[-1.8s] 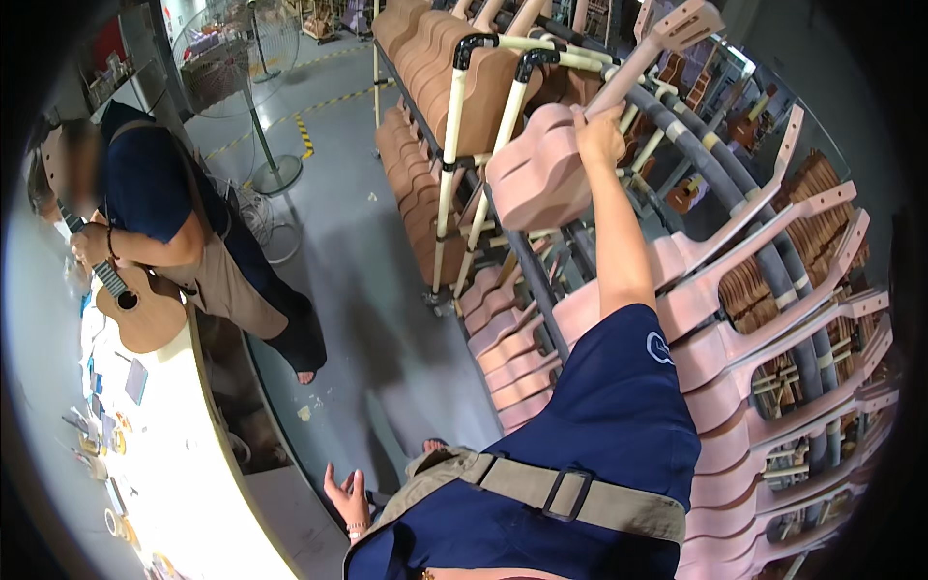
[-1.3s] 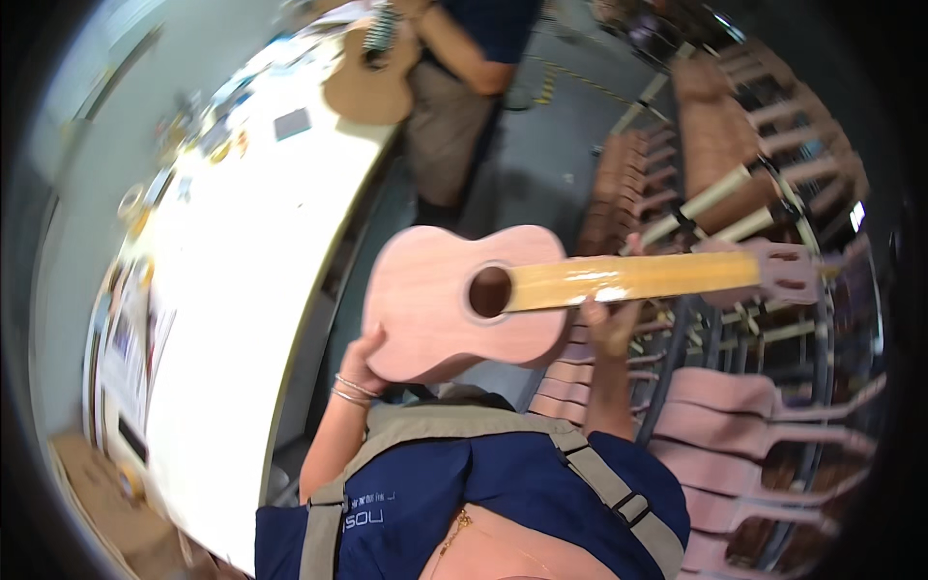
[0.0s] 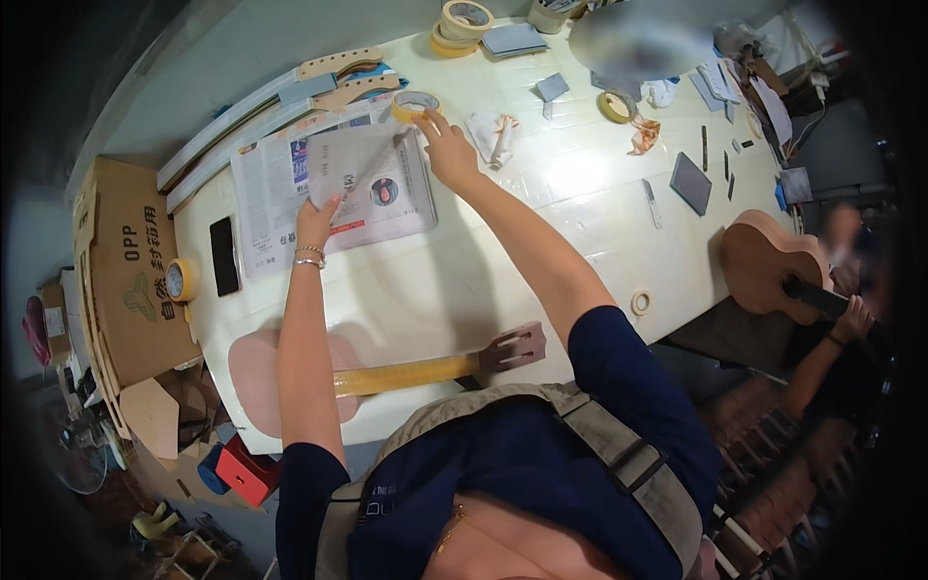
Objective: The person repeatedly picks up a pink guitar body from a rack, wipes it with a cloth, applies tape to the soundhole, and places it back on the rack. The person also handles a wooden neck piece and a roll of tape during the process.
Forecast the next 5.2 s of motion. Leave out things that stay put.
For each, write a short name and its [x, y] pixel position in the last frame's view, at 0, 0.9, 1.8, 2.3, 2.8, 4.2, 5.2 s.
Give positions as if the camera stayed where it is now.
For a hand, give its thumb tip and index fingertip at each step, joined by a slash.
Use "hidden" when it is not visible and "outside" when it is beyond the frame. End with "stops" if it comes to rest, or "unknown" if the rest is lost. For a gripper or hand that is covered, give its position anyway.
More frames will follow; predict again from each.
pink guitar with yellow-taped fretboard: [348, 381] [348, 381] [348, 381] [348, 381] [347, 370] [354, 377] [473, 290]
newspaper sheet: [331, 188] [267, 271] [395, 478] [351, 501] [298, 425] hidden hidden
thin white tape roll: [641, 303] [641, 303] [641, 303] [641, 303] [641, 303] [641, 303] [643, 346]
yellow tape roll: [415, 107] [388, 145] [405, 142] stops
left hand: [335, 195]/[329, 190] [275, 287]/[273, 273] [340, 377]/[305, 342] [368, 433]/[362, 423] [309, 363]/[293, 318] [356, 386]/[349, 367] [367, 336]/[380, 325]
right hand: [428, 150]/[421, 126] [392, 177]/[384, 132] [372, 364]/[362, 356] [425, 400]/[418, 392] [420, 330]/[416, 326] [434, 341]/[427, 334] [641, 343]/[638, 339]

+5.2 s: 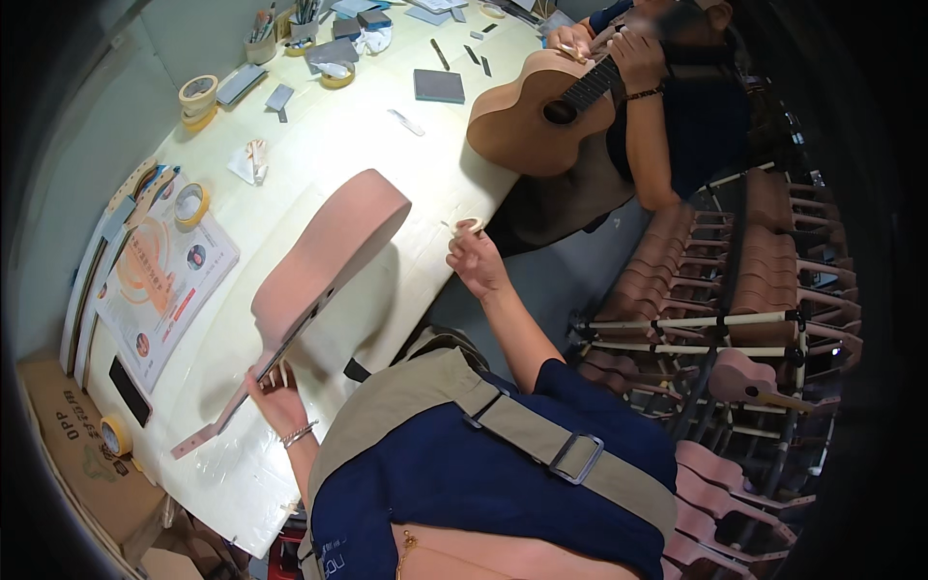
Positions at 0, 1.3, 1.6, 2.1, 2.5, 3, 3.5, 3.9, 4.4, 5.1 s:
pink guitar with yellow-taped fretboard: [307, 290] [302, 300] [302, 300] [302, 300] [302, 300] [302, 300] [300, 300] [301, 295] [311, 282] [147, 290]
thin white tape roll: [467, 229] [390, 281] [467, 172] [469, 179] [472, 180] [460, 188] [451, 192] [451, 193] [442, 205] [353, 126]
left hand: [244, 377]/[253, 364] [295, 391]/[293, 394] [244, 418]/[248, 415] [243, 413]/[247, 411] [239, 417]/[231, 414] [261, 419]/[245, 402] [294, 367]/[294, 341] [301, 354]/[303, 336] [339, 314]/[340, 300] [143, 380]/[77, 342]
right hand: [462, 228]/[458, 227] [371, 312]/[373, 250] [440, 190]/[467, 149] [445, 194]/[467, 155] [447, 199]/[471, 160] [432, 203]/[464, 166] [422, 207]/[452, 169] [421, 208]/[457, 170] [412, 220]/[444, 187] [261, 222]/[347, 56]

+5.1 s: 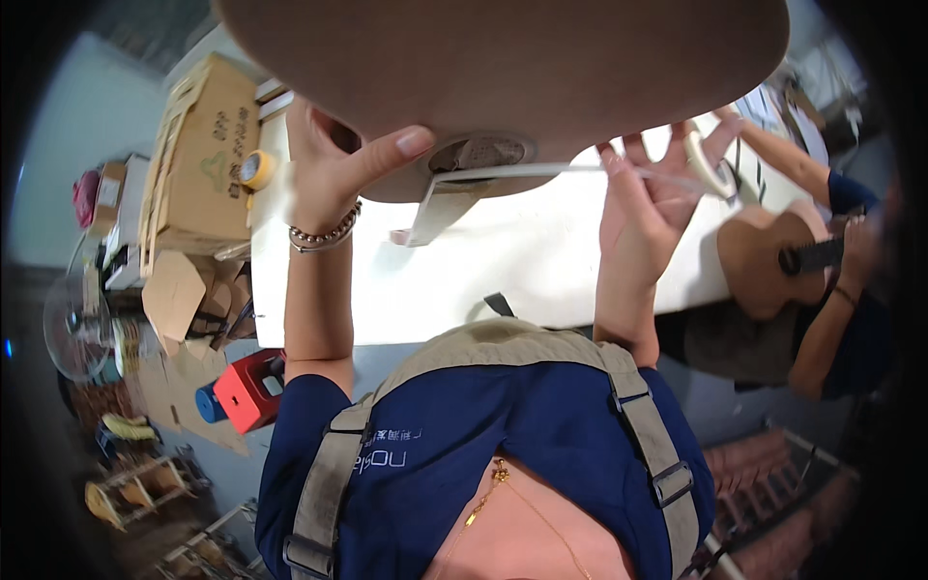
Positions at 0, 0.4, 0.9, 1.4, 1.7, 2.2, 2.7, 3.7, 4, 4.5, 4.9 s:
pink guitar with yellow-taped fretboard: [486, 101] [324, 143] [340, 153] [338, 159] [345, 157] [349, 160] [353, 165] [396, 247] [421, 236] stops
thin white tape roll: [709, 162] [548, 127] [568, 134] [580, 137] [629, 149] [625, 155] [627, 150] [484, 243] [499, 239] [510, 243] [522, 249]
left hand: [426, 144]/[386, 63] [333, 219]/[258, 229] [343, 243]/[336, 242] [356, 249]/[360, 258] [365, 241]/[369, 236] [376, 245]/[374, 246] [379, 246]/[381, 250] [402, 296]/[386, 283] [424, 282]/[412, 265] [413, 286]/[410, 272] [408, 281]/[414, 269]
right hand: [616, 156]/[733, 116] [485, 175]/[564, 53] [493, 183]/[587, 51] [495, 175]/[599, 51] [500, 182]/[664, 50] [496, 183]/[636, 49] [489, 180]/[604, 32] [475, 266]/[460, 235] [466, 257]/[484, 202] [491, 243]/[496, 213] [498, 247]/[515, 213]

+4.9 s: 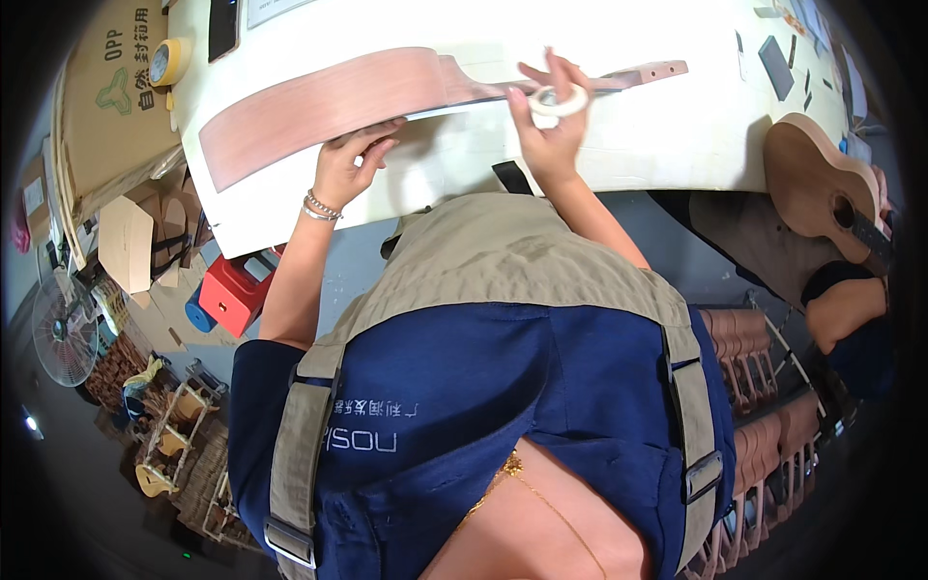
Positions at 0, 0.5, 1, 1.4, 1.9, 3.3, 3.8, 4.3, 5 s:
pink guitar with yellow-taped fretboard: [406, 84] [403, 91] [404, 91] [414, 91] [412, 90] [365, 118] [357, 130] stops
newspaper sheet: [272, 112] [272, 112] [272, 112] [272, 112] [272, 112] [272, 112] [272, 112] [285, 135] [293, 149]
thin white tape roll: [558, 100] [678, 99] [678, 97] [677, 99] [674, 99] hidden [690, 140] stops
left hand: [387, 143]/[393, 126] [375, 148]/[382, 129] [422, 150]/[438, 110] [455, 151]/[471, 105] [535, 140]/[579, 91] [498, 111]/[486, 87] [549, 124]/[544, 97] [375, 145]/[368, 109] [336, 154]/[336, 124]
right hand: [517, 93]/[547, 50] [652, 88]/[672, 68] [646, 87]/[674, 69] [645, 90]/[673, 71] [640, 90]/[669, 72] [643, 124]/[681, 83] [565, 115]/[562, 80] [573, 112]/[569, 80] [576, 117]/[572, 79]

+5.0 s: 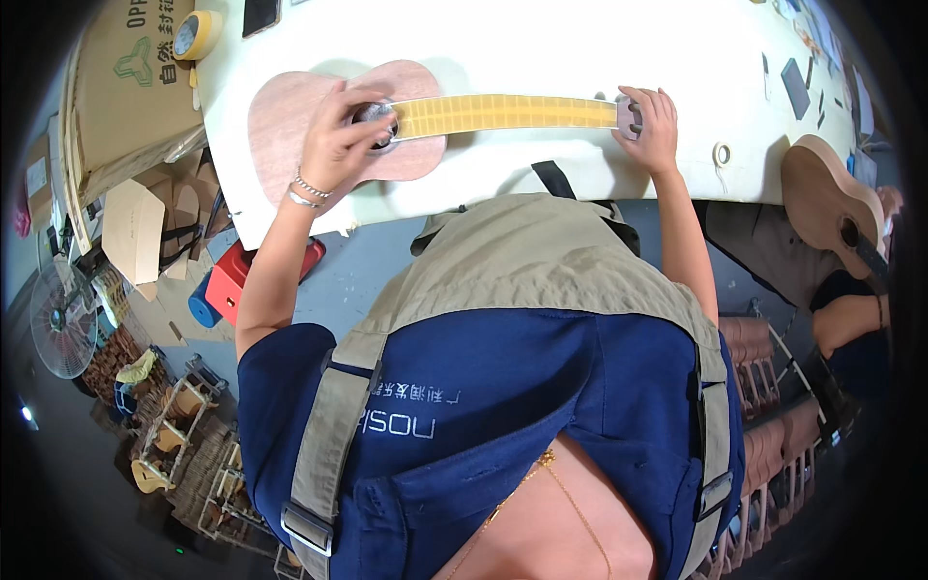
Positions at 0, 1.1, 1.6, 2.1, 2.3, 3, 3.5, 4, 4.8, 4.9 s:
pink guitar with yellow-taped fretboard: [418, 119] [421, 112] [383, 126] [396, 94] [452, 113] [650, 481] [632, 513] [627, 505] hidden hidden
second pink guitar with yellow-taped fretboard: hidden hidden hidden [677, 481] [677, 481] [677, 481] [677, 481] [677, 481] [701, 494] [711, 479]
left hand: [391, 141]/[393, 109] [478, 127]/[476, 95] [626, 126]/[631, 120] [263, 120]/[264, 127] [293, 111]/[292, 79] [639, 335]/[660, 313] [636, 284]/[643, 254] [651, 302]/[658, 277] [638, 294]/[641, 270] [653, 310]/[663, 278]
right hand: [621, 126]/[623, 89] [616, 122]/[618, 90] [601, 121]/[620, 85] [549, 90]/[525, 81] [678, 231]/[651, 195] [666, 567]/[669, 563] [643, 569]/[628, 576] [631, 566]/outside [718, 506]/[718, 505] [725, 498]/[727, 496]

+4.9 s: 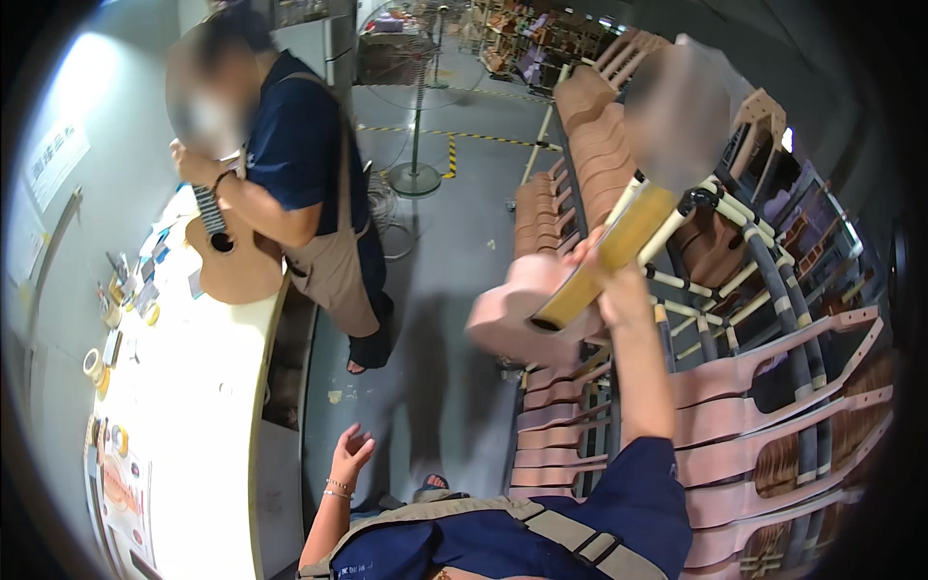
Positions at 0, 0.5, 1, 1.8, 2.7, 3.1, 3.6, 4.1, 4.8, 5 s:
second pink guitar with yellow-taped fretboard: [563, 304] [246, 511] [211, 554] [192, 564] [192, 564] [192, 564] [198, 567] [193, 566] [202, 567] [203, 568]
newspaper sheet with orange print: [123, 490] [123, 490] [123, 490] [129, 488] [146, 514] [172, 537] outside outside outside outside
left hand: [371, 444]/[357, 424] [199, 574]/[198, 566] [149, 493]/[147, 494] [151, 479]/[152, 482] [168, 537]/[169, 533] [196, 534]/[169, 533] outside/[164, 574] outside/[173, 575] outside/[180, 564] outside/[175, 561]
right hand: [588, 251]/[590, 243] [256, 413]/[247, 435] [202, 504]/[224, 528] [137, 435]/[134, 431] [150, 501]/[147, 496] [184, 529]/[190, 544] [193, 514]/[192, 512] stops

